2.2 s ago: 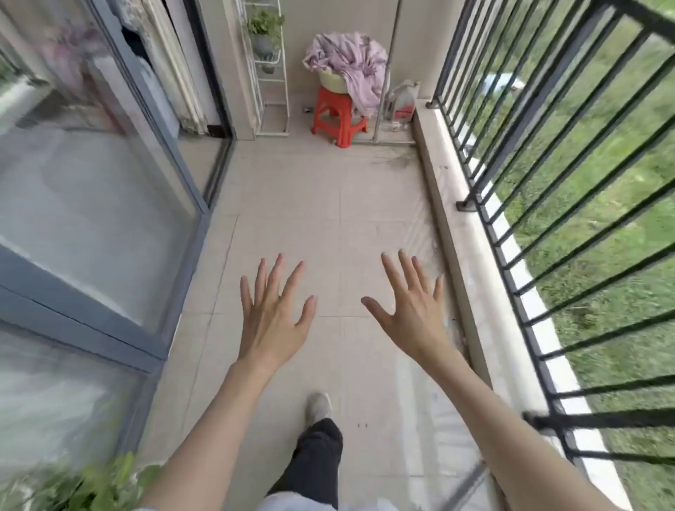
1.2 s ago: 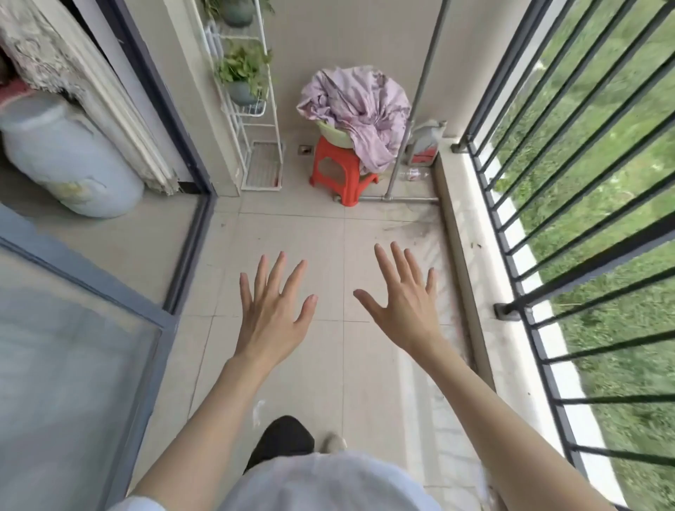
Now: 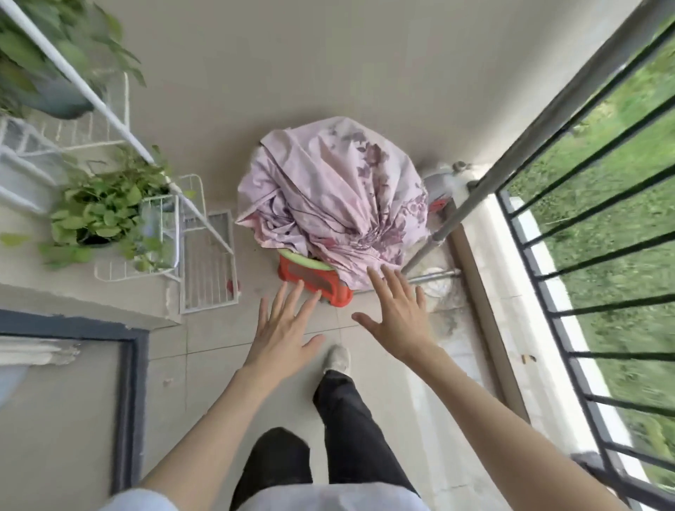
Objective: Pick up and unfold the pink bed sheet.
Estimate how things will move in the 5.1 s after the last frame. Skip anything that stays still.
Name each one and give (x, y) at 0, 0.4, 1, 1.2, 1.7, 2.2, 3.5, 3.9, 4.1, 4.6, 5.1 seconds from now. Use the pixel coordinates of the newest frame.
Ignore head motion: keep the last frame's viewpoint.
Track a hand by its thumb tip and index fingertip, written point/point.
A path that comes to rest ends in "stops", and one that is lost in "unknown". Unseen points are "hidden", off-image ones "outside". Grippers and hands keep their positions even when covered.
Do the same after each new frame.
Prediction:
pink patterned bed sheet: (335, 195) (335, 195) (329, 190) (328, 186) (328, 156) (365, 91) outside outside hidden hidden hidden
left hand: (328, 328)/(318, 283) (327, 273)/(324, 239) (327, 256)/(331, 230) (327, 240)/(334, 223) (345, 144)/(363, 134) outside unknown
right hand: (353, 309)/(370, 261) (334, 269)/(341, 227) (350, 239)/(350, 239) (359, 235)/(353, 227) (356, 169)/(378, 136) outside unknown

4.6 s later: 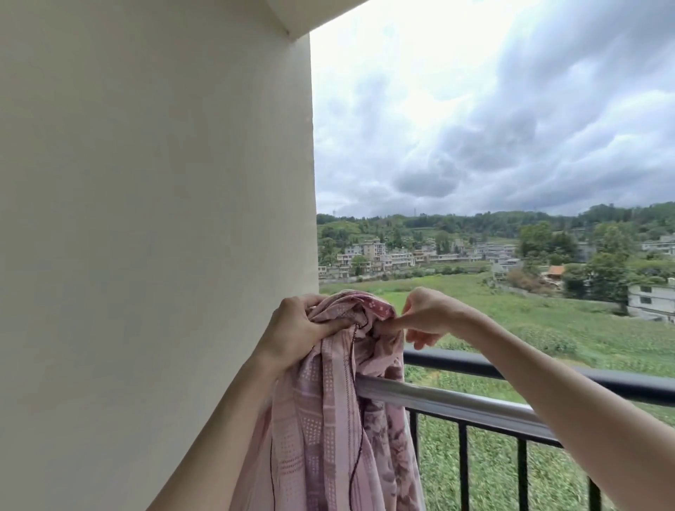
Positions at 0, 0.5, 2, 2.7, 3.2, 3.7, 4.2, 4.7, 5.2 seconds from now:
pink patterned bed sheet: (335, 411) (366, 411) (380, 504) (428, 483) outside outside outside outside outside
left hand: (358, 324)/(347, 304) (397, 304)/(370, 260) (317, 420)/(315, 401) (358, 337)/(367, 330) (369, 429)/(341, 399) (377, 457)/(388, 482) outside outside (321, 446)/(310, 434)
right hand: (378, 327)/(398, 336) (389, 254)/(356, 286) (389, 368)/(420, 352) (513, 347)/(535, 357) (499, 448)/(546, 415) (493, 502)/(482, 467) (469, 458)/(421, 464) (430, 507)/(422, 495) (446, 485)/(451, 468)

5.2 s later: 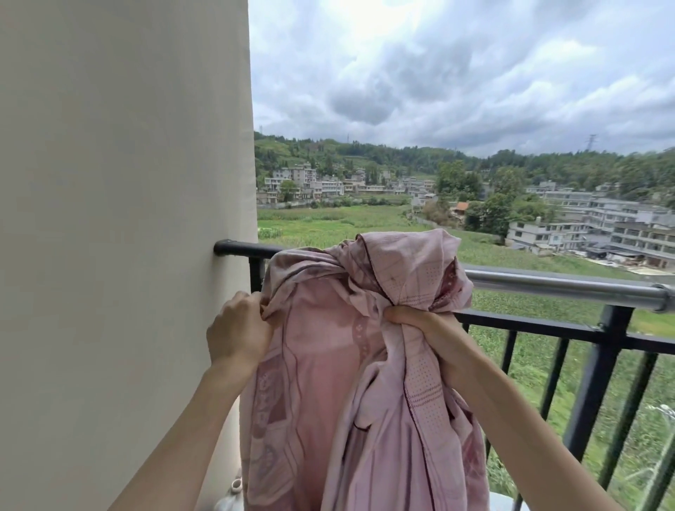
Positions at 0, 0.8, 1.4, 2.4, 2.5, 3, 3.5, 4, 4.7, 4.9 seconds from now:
pink patterned bed sheet: (364, 374) (399, 311) (361, 369) (326, 402) (330, 395) (289, 364) (242, 304) (201, 325) (207, 312) (210, 310)
left hand: (280, 309)/(269, 303) (309, 196)/(314, 187) (349, 318)/(340, 334) (373, 345)/(301, 272) (360, 335)/(300, 266) (269, 293)/(281, 275) (208, 223)/(223, 228) (179, 242)/(202, 250) (195, 219)/(209, 208) (186, 192)/(223, 201)
right hand: (380, 316)/(383, 309) (443, 220)/(448, 221) (389, 314)/(377, 311) (339, 232)/(307, 274) (340, 232)/(324, 254) (332, 217)/(341, 254) (262, 189)/(262, 196) (238, 288)/(239, 274) (210, 208)/(214, 242) (204, 209)/(200, 234)

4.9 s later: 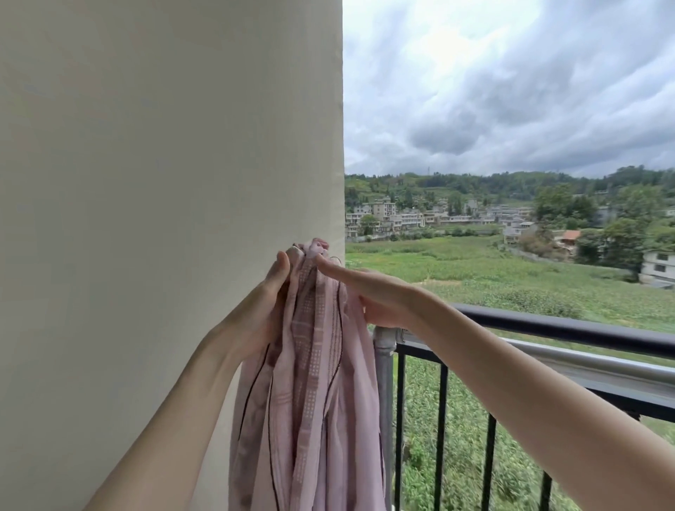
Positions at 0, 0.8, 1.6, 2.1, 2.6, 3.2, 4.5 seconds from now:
pink patterned bed sheet: (311, 385) outside hidden hidden hidden hidden hidden
left hand: (293, 248)/(327, 254) (437, 314)/(470, 246) unknown
right hand: (309, 267)/(303, 291) (524, 294)/(487, 284) unknown

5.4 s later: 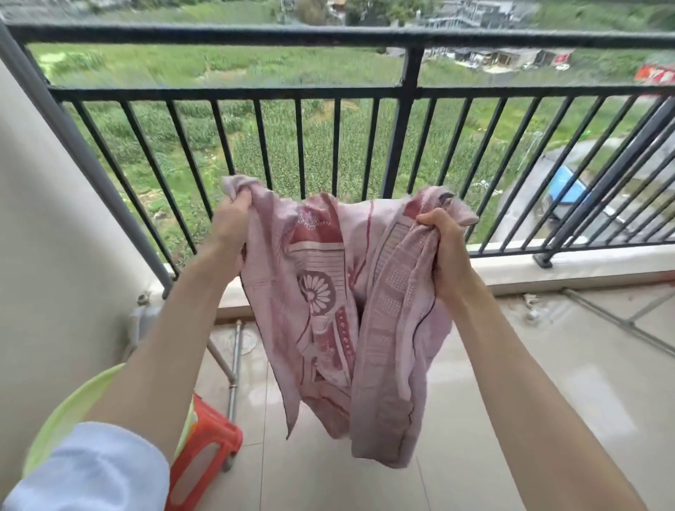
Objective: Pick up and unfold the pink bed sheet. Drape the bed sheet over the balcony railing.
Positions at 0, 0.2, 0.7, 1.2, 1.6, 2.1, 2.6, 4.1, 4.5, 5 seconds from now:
pink patterned bed sheet: (348, 311) (351, 336) (331, 365) (305, 360) (302, 373) (256, 323) outside outside outside (141, 1)
left hand: (249, 190)/(267, 192) (279, 241)/(291, 242) (354, 301)/(326, 259) (284, 300)/(282, 267) (277, 296)/(269, 268) (212, 241)/(186, 201) outside outside outside outside
right hand: (414, 220)/(414, 238) (379, 266)/(381, 273) (363, 240)/(320, 273) (364, 232)/(356, 257) (322, 258)/(303, 309) (205, 194)/(196, 222) outside outside outside outside

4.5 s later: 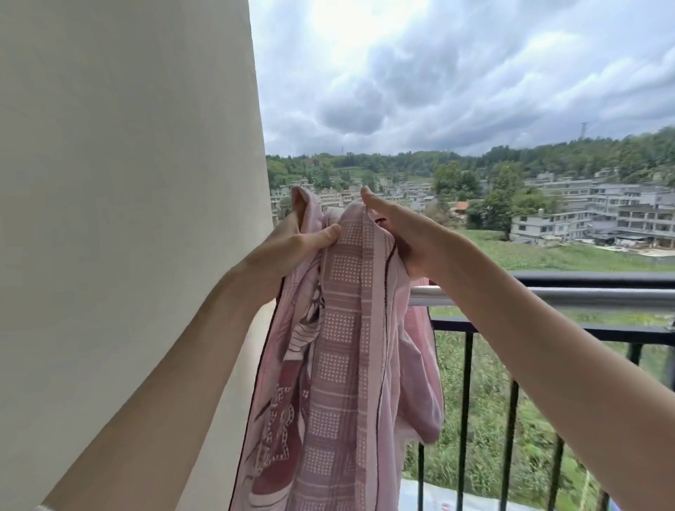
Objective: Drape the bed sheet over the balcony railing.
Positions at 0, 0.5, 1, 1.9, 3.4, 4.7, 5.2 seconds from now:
pink patterned bed sheet: (337, 358) (527, 339) (654, 425) outside (560, 414) (657, 431) outside
left hand: (349, 225)/(346, 205) (579, 166)/(551, 116) (560, 256)/(586, 259) (534, 314)/(549, 334) (289, 305)/(277, 293) (577, 292)/(548, 304) (574, 293)/(545, 304)
right hand: (353, 189)/(338, 233) (586, 126)/(578, 168) (604, 258)/(613, 265) (622, 286)/(626, 279) (483, 305)/(491, 292) outside outside

